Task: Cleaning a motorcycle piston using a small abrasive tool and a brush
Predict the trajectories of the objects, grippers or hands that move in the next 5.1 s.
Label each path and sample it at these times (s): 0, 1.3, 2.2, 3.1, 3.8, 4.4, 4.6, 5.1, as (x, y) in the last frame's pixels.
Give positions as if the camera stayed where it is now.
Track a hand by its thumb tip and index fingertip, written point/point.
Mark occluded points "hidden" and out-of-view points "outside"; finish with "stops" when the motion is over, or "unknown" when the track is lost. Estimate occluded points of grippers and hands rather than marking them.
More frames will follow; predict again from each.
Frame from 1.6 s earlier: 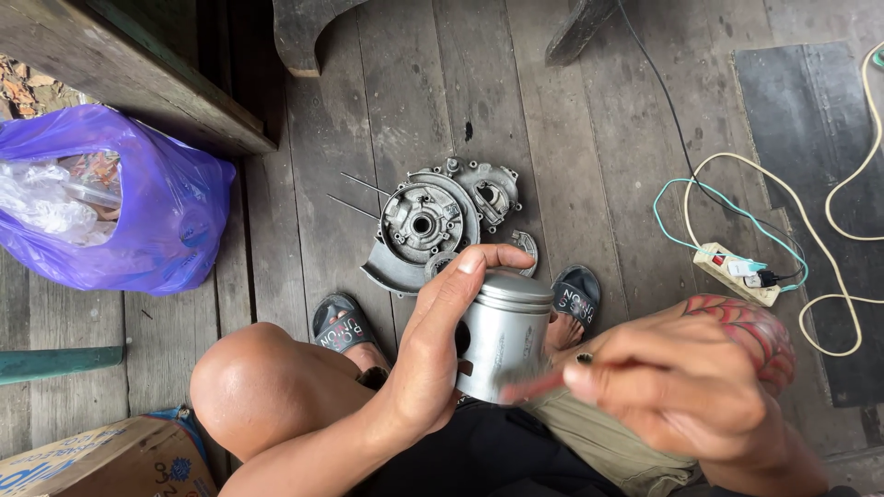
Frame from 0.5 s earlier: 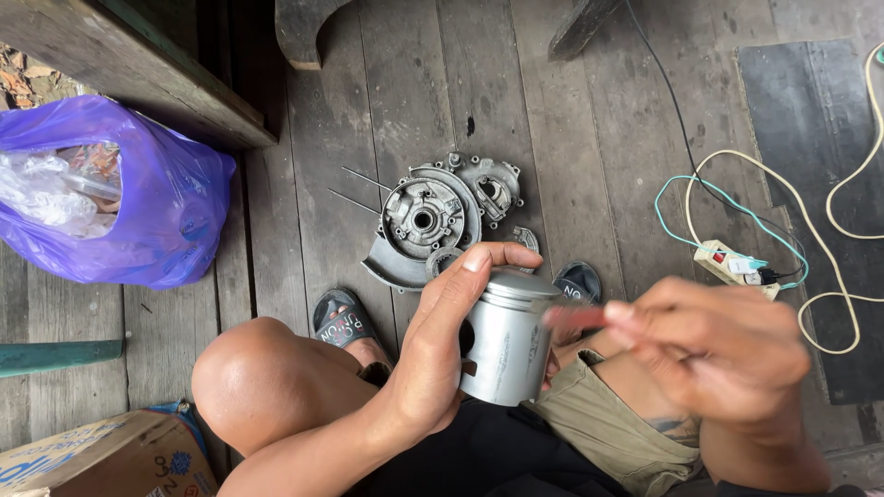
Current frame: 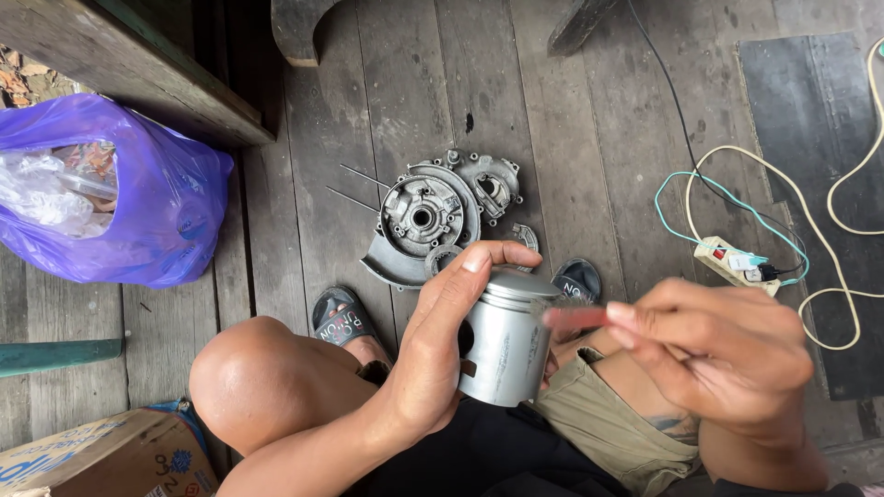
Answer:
silver motorcycle piston: (506, 337) (504, 326) (517, 324) (523, 325) (523, 324) (516, 320) stops
small red-handled wire brush: (591, 318) (557, 363) (554, 394) (554, 398) (603, 319) (605, 306) (583, 344) (554, 393)
left hand: (478, 261)/(536, 260) (468, 256)/(530, 252) (510, 298)/(542, 257) (517, 301)/(544, 258) (520, 303)/(542, 256) (514, 295)/(537, 251) stops
right hand: (596, 351)/(608, 355) (597, 357)/(598, 359) (602, 386)/(603, 389) (588, 383)/(598, 397) (612, 346)/(612, 338) (620, 321)/(634, 306) (605, 354)/(616, 362) (594, 378)/(606, 395)

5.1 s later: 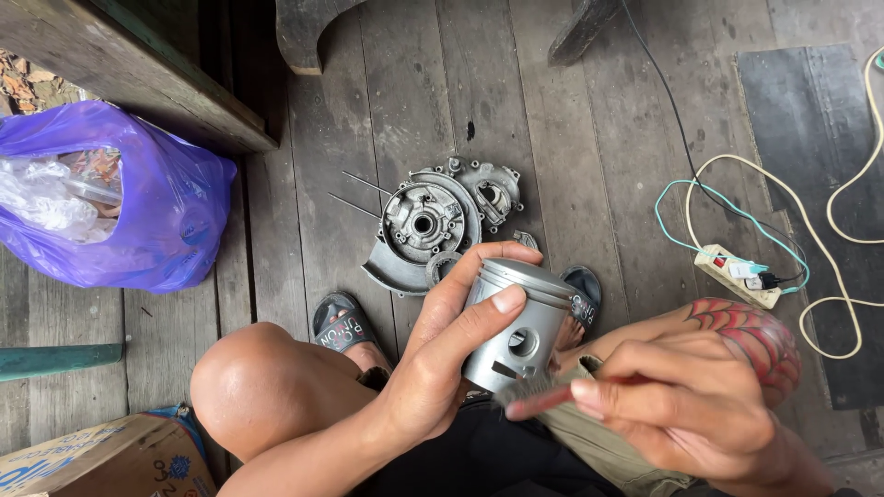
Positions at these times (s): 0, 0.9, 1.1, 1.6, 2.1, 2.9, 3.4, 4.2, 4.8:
silver motorcycle piston: (517, 327) (520, 322) (531, 330) (530, 326) (526, 316) (531, 313) (536, 345) (542, 348) (535, 338)
small red-handled wire brush: (555, 398) (579, 354) (600, 330) (579, 331) (584, 310) (561, 327) (609, 360) (595, 375) (588, 344)
left hand: (512, 301)/(540, 258) (534, 333)/(539, 254) (566, 377)/(537, 258) (555, 362)/(530, 249) (556, 354)/(534, 246) (549, 346)/(522, 240) (572, 406)/(563, 276) (565, 368)/(555, 291) (559, 372)/(548, 283)
right hand: (596, 384)/(608, 400) (610, 367)/(604, 354) (616, 339)/(628, 326) (601, 333)/(607, 324) (602, 325)/(608, 313) (589, 335)/(586, 327) (625, 369)/(635, 364) (618, 385)/(626, 382) (610, 361)/(620, 364)

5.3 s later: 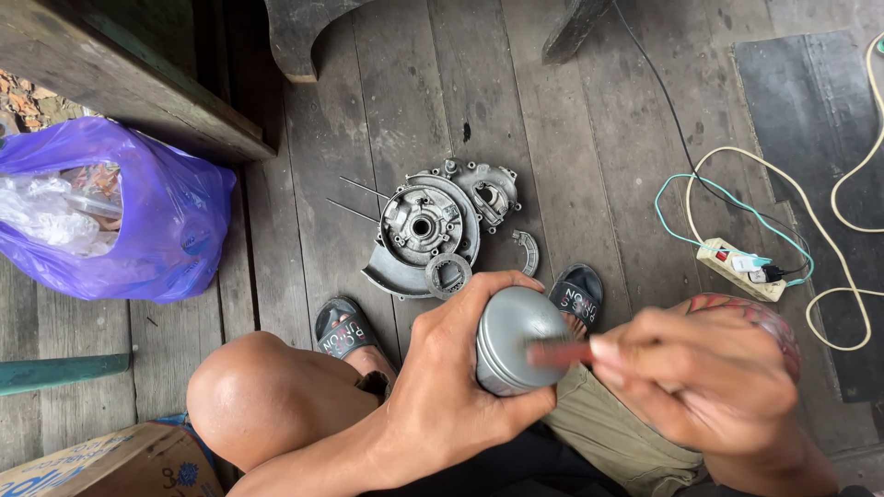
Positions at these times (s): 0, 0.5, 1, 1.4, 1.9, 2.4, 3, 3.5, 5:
small red-handled wire brush: (575, 353) (582, 313) (589, 374) (583, 300) (594, 357) (598, 364) (580, 293) (585, 335) (604, 320)
right hand: (601, 357)/(598, 345) (607, 342)/(607, 323) (611, 374)/(619, 372) (606, 324)/(603, 306) (613, 369)/(616, 357) (621, 362)/(624, 360) (609, 319)/(608, 300) (606, 354)/(608, 340) (625, 352)/(625, 333)

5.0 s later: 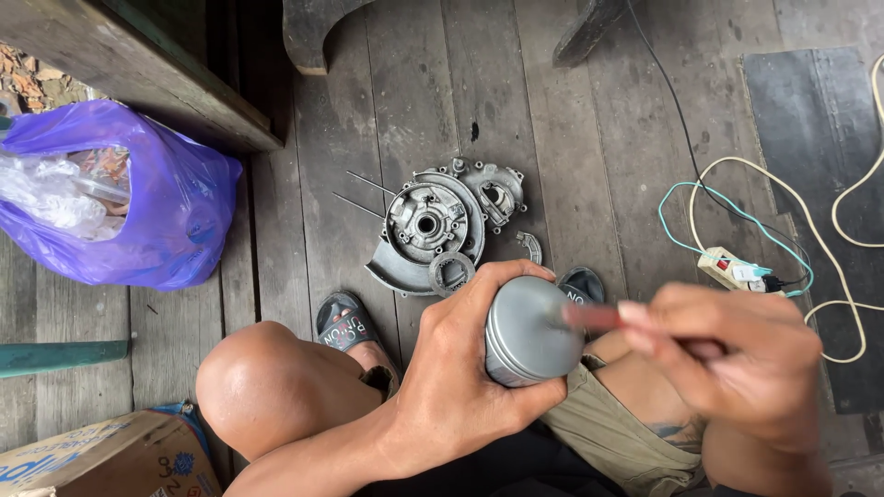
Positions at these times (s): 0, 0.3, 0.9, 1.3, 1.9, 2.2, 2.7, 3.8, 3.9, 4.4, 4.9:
silver motorcycle piston: (532, 331) (534, 331) (531, 324) stops
small red-handled wire brush: (608, 318) (614, 370) (596, 305) (584, 341) (598, 302) (579, 360) (604, 296) (592, 316) (575, 367) (604, 297) (574, 361)
left hand: (550, 374)/(541, 276) (557, 373)/(544, 273) (559, 354)/(539, 266) (545, 351)/(560, 265) (565, 342)/(549, 255) (559, 351)/(550, 260) (566, 346)/(548, 261) (566, 349)/(546, 261) (574, 352)/(546, 263) (558, 345)/(548, 264) (566, 354)/(554, 269)
right hand: (628, 350)/(629, 331) (640, 368)/(641, 357) (621, 335)/(622, 311) (613, 356)/(609, 341) (623, 328)/(621, 309) (606, 363)/(607, 352) (627, 330)/(624, 309) (621, 338)/(621, 323) (610, 369)/(611, 354) (629, 330)/(625, 310) (608, 362)/(603, 352)

